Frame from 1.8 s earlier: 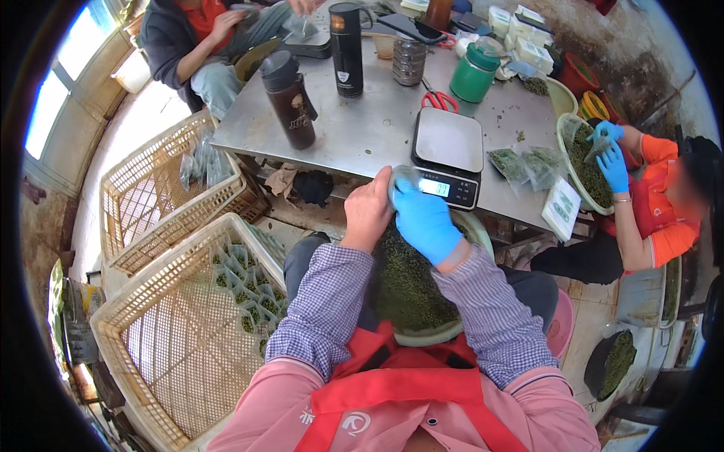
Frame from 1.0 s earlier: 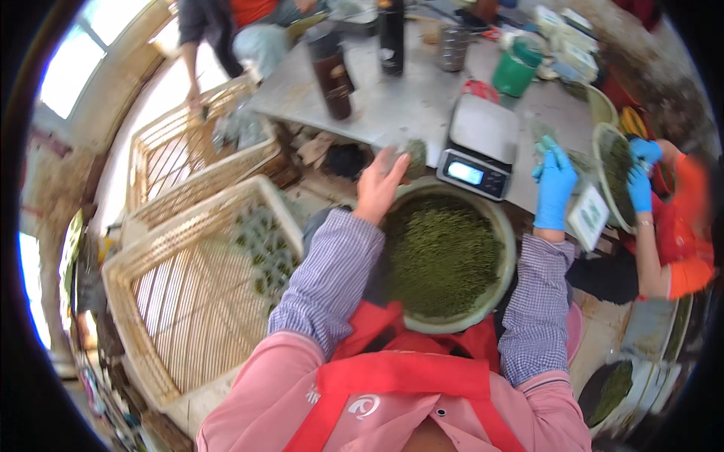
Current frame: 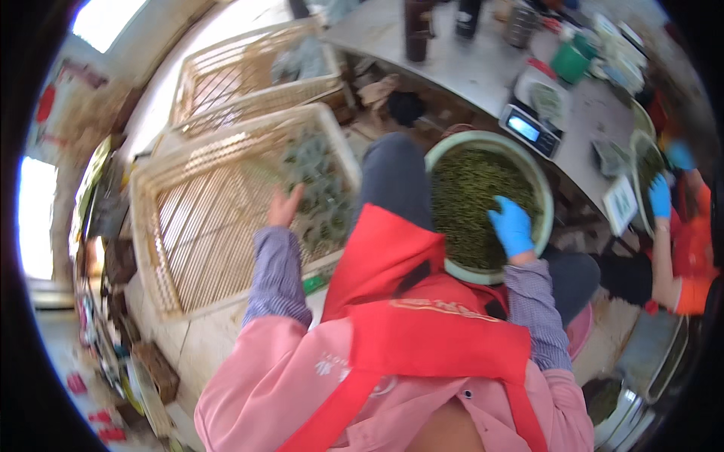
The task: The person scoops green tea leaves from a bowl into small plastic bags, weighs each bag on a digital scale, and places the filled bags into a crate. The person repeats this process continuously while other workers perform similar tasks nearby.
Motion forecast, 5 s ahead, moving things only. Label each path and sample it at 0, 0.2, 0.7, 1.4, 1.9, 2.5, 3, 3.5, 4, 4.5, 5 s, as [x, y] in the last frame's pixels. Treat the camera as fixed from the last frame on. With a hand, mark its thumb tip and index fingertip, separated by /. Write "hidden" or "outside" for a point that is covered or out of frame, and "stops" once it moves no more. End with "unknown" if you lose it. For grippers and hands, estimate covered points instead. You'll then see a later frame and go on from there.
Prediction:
left hand: [296, 189]/[280, 186] [351, 153]/[348, 138] [483, 202]/[483, 192] [500, 197]/[508, 182] [529, 148]/[534, 136] [513, 175]/[517, 167] [522, 146]/[531, 135] [514, 184]/[517, 174] [503, 189]/[503, 183] [498, 201]/[491, 192] [501, 185]/[501, 174]
right hand: [488, 213]/[495, 198] [478, 216]/[484, 209] [539, 163]/[545, 143] [546, 144]/[550, 143] [559, 135]/[561, 133] [538, 141]/[553, 131] [545, 131]/[546, 133] [528, 186]/[527, 180] [507, 194]/[507, 189] [529, 158]/[536, 142] [525, 172]/[526, 165]

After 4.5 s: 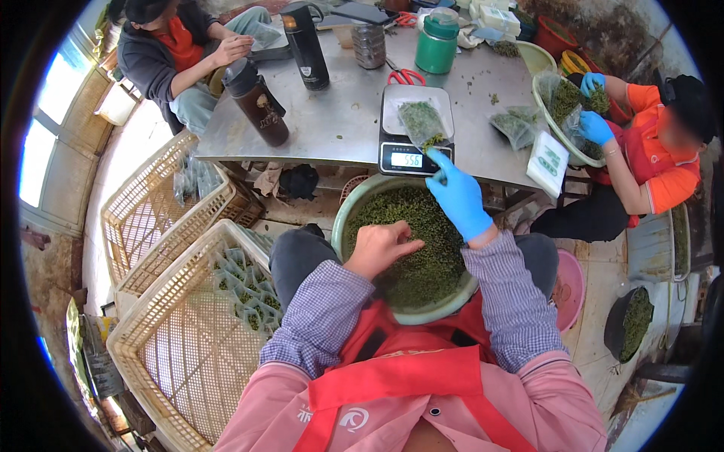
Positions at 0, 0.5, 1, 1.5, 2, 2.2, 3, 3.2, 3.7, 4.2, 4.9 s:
small clear bag of tea leaves: [421, 122] [421, 122] [421, 122] [421, 122] [421, 122] [421, 122] [421, 122] [421, 122] [421, 122] [416, 115] [377, 155]
left hand: [416, 243]/[405, 236] [412, 226]/[407, 214] [407, 224]/[404, 213] [408, 224]/[406, 215] [411, 226]/[408, 214] [412, 222]/[414, 195] [414, 156]/[428, 134] [412, 179]/[427, 160] [354, 173]/[352, 168] [372, 173]/[366, 164] [372, 179]/[364, 150]
right hand: [428, 183]/[429, 163] [430, 200]/[428, 191] [425, 169]/[424, 151] [430, 191]/[429, 175] [443, 175]/[443, 168] [431, 159]/[442, 145] [441, 168]/[442, 165] [445, 203]/[441, 198] [445, 192]/[439, 179] [420, 143]/[421, 131] [385, 181]/[372, 168]

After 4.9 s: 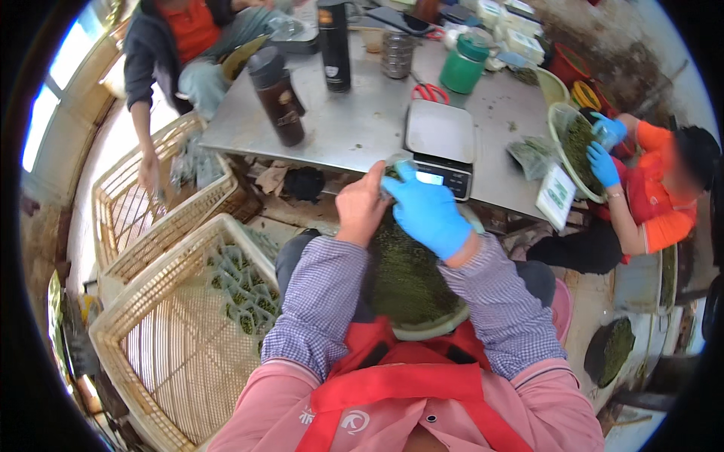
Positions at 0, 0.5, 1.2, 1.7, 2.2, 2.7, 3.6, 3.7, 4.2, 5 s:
small clear bag of tea leaves: [396, 172] [371, 169] [203, 249] [224, 300] [216, 280] [216, 280] [216, 280] [216, 280] hidden hidden
small clear bag of tea leaves: [528, 158] [526, 153] [432, 143] [431, 142] [431, 142] [431, 142] [379, 182] [387, 178] [368, 170] [185, 262]
left hand: [384, 194]/[380, 164] [372, 177]/[352, 163] [204, 257]/[195, 249] [233, 301]/[213, 298] [379, 275]/[379, 250] [375, 193]/[372, 184] [379, 201]/[365, 168] [381, 198]/[370, 166] [373, 181]/[351, 167] [193, 264]/[186, 258]
right hand: [400, 198]/[388, 183] [524, 174]/[529, 160] [453, 177]/[448, 162] [424, 258]/[421, 238] [418, 266]/[416, 260] [443, 207]/[449, 185] [389, 201]/[379, 189] [391, 201]/[380, 183] [506, 182]/[517, 163] [473, 187]/[469, 169]

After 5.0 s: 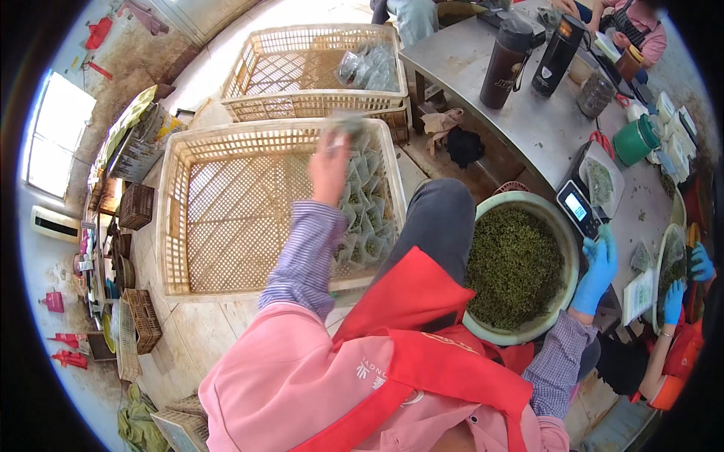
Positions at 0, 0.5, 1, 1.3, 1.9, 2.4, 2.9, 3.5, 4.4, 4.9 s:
small clear bag of tea leaves: [345, 129] [342, 160] hidden hidden hidden hidden hidden hidden hidden hidden
pinch of green tea leaves: hidden hidden hidden hidden [575, 238] [569, 252] [594, 207] [598, 208] hidden hidden
left hand: [343, 137]/[336, 129] [340, 160]/[333, 154] [408, 145]/[407, 134] [530, 191]/[533, 181] [542, 249]/[558, 220] [537, 237]/[538, 231] [538, 233]/[539, 231] [541, 248]/[542, 247] [533, 236]/[536, 232] [544, 245]/[548, 244]
right hand: [603, 242]/[606, 227] [542, 274]/[541, 262] [522, 273]/[526, 271] [588, 232]/[599, 214] [569, 247]/[578, 246] [578, 262]/[578, 252] [592, 220]/[599, 208] [545, 259]/[549, 250] [582, 212]/[596, 197] [545, 257]/[542, 247]

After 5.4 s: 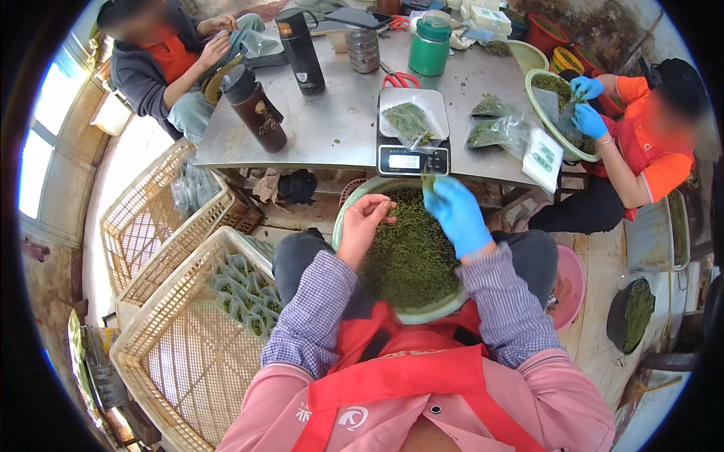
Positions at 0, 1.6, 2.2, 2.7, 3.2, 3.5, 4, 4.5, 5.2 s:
small clear bag of tea leaves: [408, 123] [408, 123] [408, 123] [408, 123] [408, 123] [408, 123] [408, 123] [408, 123] [367, 159]
left hand: [386, 203]/[389, 200] [402, 221]/[400, 213] [406, 221]/[407, 212] [403, 225]/[396, 218] [400, 221]/[397, 217] [406, 228]/[405, 223] [406, 224]/[405, 217] [340, 163]/[338, 158] [367, 182]/[358, 157]
right hand: [441, 182]/[434, 173] [426, 165]/[428, 147] [422, 217]/[421, 207] [431, 224]/[422, 223] [440, 165]/[433, 156] [434, 173]/[433, 151] [450, 197]/[445, 175] [440, 175]/[437, 154] [377, 181]/[373, 174]

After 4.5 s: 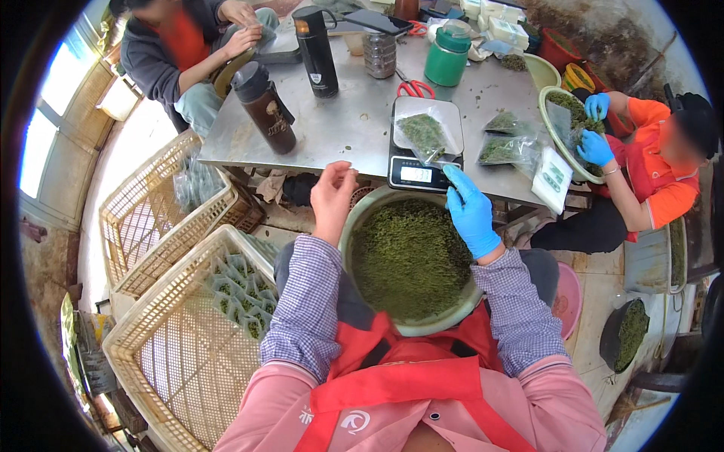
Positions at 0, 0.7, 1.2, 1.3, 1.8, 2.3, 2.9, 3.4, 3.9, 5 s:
small clear bag of tea leaves: [423, 134] [379, 169] [383, 167] [371, 170] [359, 175] [174, 306] [211, 294] stops
small clear bag of tea leaves: [503, 123] [503, 123] [503, 123] [503, 123] [477, 106] [428, 135] stops
left hand: [350, 171]/[347, 165] [376, 192]/[368, 166] [374, 192]/[367, 167] [375, 189]/[356, 167] [355, 170]/[353, 166] [184, 296]/[180, 298] [215, 270]/[202, 264] [416, 260]/[418, 240] [411, 247]/[410, 237] [414, 244]/[413, 227]
right hand: [451, 190]/[449, 169] [387, 192]/[383, 185] [389, 199]/[379, 187] [430, 175]/[420, 161] [492, 116]/[492, 96] [456, 212]/[449, 197] [417, 261]/[422, 244] [446, 211]/[445, 196] [448, 180]/[444, 153] [444, 205]/[446, 195]

